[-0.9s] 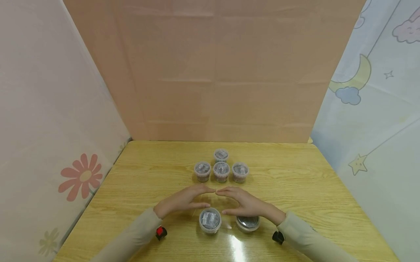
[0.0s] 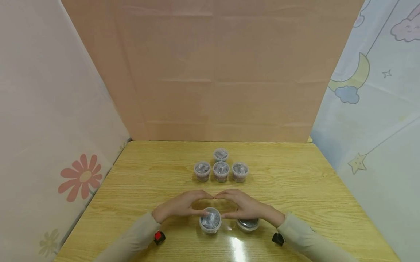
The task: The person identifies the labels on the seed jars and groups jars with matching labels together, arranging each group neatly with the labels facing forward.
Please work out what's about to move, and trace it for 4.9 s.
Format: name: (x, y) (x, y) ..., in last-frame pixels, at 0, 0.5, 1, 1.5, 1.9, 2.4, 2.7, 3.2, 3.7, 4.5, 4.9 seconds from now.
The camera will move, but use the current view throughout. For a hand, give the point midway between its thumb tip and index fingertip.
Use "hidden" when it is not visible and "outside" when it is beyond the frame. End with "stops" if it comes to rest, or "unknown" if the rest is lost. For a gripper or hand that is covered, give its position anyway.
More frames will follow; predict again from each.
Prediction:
small clear seed jar with green label: (210, 221) (210, 221) (210, 221) (210, 221) (210, 220) (210, 218) (211, 214) (211, 208) (213, 202) (217, 194) (219, 192)
left hand: (213, 209) (214, 214) (213, 219) (211, 224) (212, 225) (213, 222) (213, 217) (215, 210) (216, 203) (219, 194) (220, 193)
right hand: (221, 210) (220, 213) (219, 216) (219, 219) (219, 221) (219, 219) (220, 215) (221, 209) (220, 202) (225, 194) (226, 191)

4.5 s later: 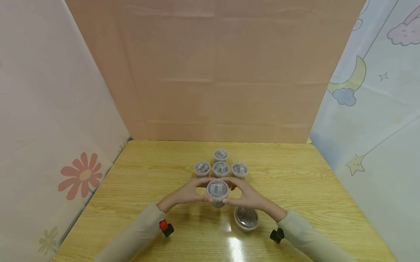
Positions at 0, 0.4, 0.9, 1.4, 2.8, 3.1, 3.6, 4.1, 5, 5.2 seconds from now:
small clear seed jar with green label: (217, 194) (219, 191) (221, 186) (222, 181) (223, 176) stops
left hand: (219, 194) (220, 193) (221, 187) (222, 183) (223, 180) (223, 181) (223, 183) (221, 178) stops
right hand: (224, 193) (226, 190) (228, 185) (228, 181) (229, 178) (230, 178) stops

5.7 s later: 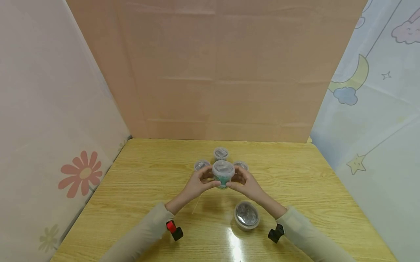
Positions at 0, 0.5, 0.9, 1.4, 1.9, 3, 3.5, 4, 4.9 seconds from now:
small clear seed jar with green label: (223, 174) (225, 174) (224, 175) (223, 174) (224, 175) (223, 172) (223, 172) (222, 169) (221, 160)
left hand: (222, 177) (221, 176) (222, 176) (221, 175) (222, 176) (220, 173) (220, 173) (219, 170) (218, 157)
right hand: (231, 179) (231, 178) (231, 178) (231, 177) (231, 177) (233, 174) (232, 174) (231, 171) (231, 159)

